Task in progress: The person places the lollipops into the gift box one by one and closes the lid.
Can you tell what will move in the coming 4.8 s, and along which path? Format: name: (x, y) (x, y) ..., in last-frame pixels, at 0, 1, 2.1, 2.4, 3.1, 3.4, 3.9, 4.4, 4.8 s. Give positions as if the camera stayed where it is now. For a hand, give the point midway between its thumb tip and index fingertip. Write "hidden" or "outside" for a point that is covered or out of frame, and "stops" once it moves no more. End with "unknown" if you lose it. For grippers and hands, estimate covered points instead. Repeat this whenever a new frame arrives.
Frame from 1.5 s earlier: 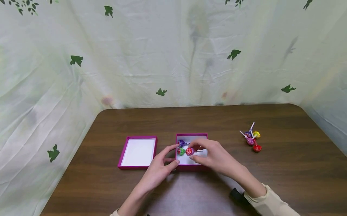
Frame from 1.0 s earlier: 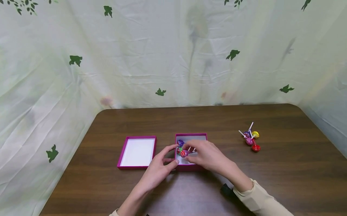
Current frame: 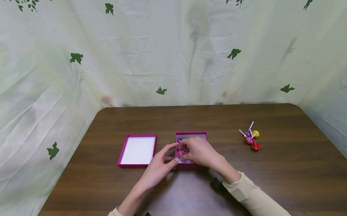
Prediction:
right hand: (176, 155) (177, 155) (182, 152) (191, 151) (221, 153) (234, 152) (244, 148) (243, 149) (247, 151)

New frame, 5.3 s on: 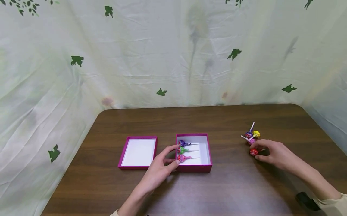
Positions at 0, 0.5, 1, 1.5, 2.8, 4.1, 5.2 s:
red lollipop: (254, 152) (253, 153) (244, 153) (223, 160) (189, 153) (183, 160) (182, 162)
right hand: (248, 154) (244, 155) (237, 157) (217, 164) (182, 155) (179, 162) (180, 162)

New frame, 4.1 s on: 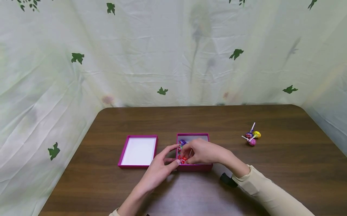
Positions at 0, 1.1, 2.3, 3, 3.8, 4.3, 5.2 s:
right hand: (180, 162) (180, 162) (199, 157) (229, 160) (252, 140) (253, 133) (252, 134)

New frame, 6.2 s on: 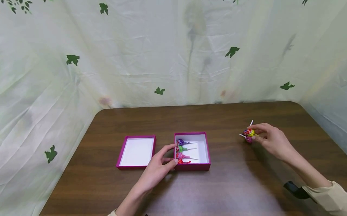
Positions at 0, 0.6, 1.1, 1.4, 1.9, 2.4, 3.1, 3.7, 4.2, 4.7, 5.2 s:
yellow lollipop: (251, 133) (237, 134) (229, 134) (224, 133) (210, 137) (198, 138) (190, 139) (189, 143) (187, 144) stops
right hand: (245, 134) (231, 135) (224, 135) (218, 135) (205, 138) (193, 139) (184, 140) (184, 144) stops

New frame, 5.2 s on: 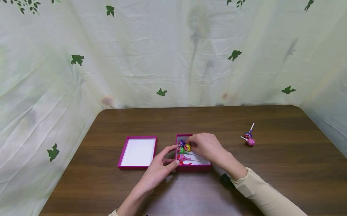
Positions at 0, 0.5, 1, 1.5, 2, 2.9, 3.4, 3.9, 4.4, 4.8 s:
pink lollipop: (250, 142) (250, 142) (250, 142) (250, 142) (250, 143) (249, 143) (246, 144) (242, 147) (241, 148) (238, 147)
right hand: (184, 146) (184, 146) (190, 146) (208, 148) (232, 151) (241, 147) (239, 147) (235, 148) (234, 150) (230, 149)

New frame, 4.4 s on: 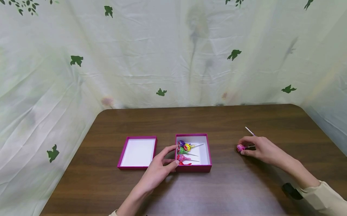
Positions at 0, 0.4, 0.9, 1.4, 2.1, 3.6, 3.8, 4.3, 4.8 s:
pink lollipop: (241, 148) (238, 147) (232, 143) (223, 143) (207, 141) (188, 151) (188, 154) stops
right hand: (234, 150) (230, 149) (226, 147) (218, 146) (202, 142) (184, 153) stops

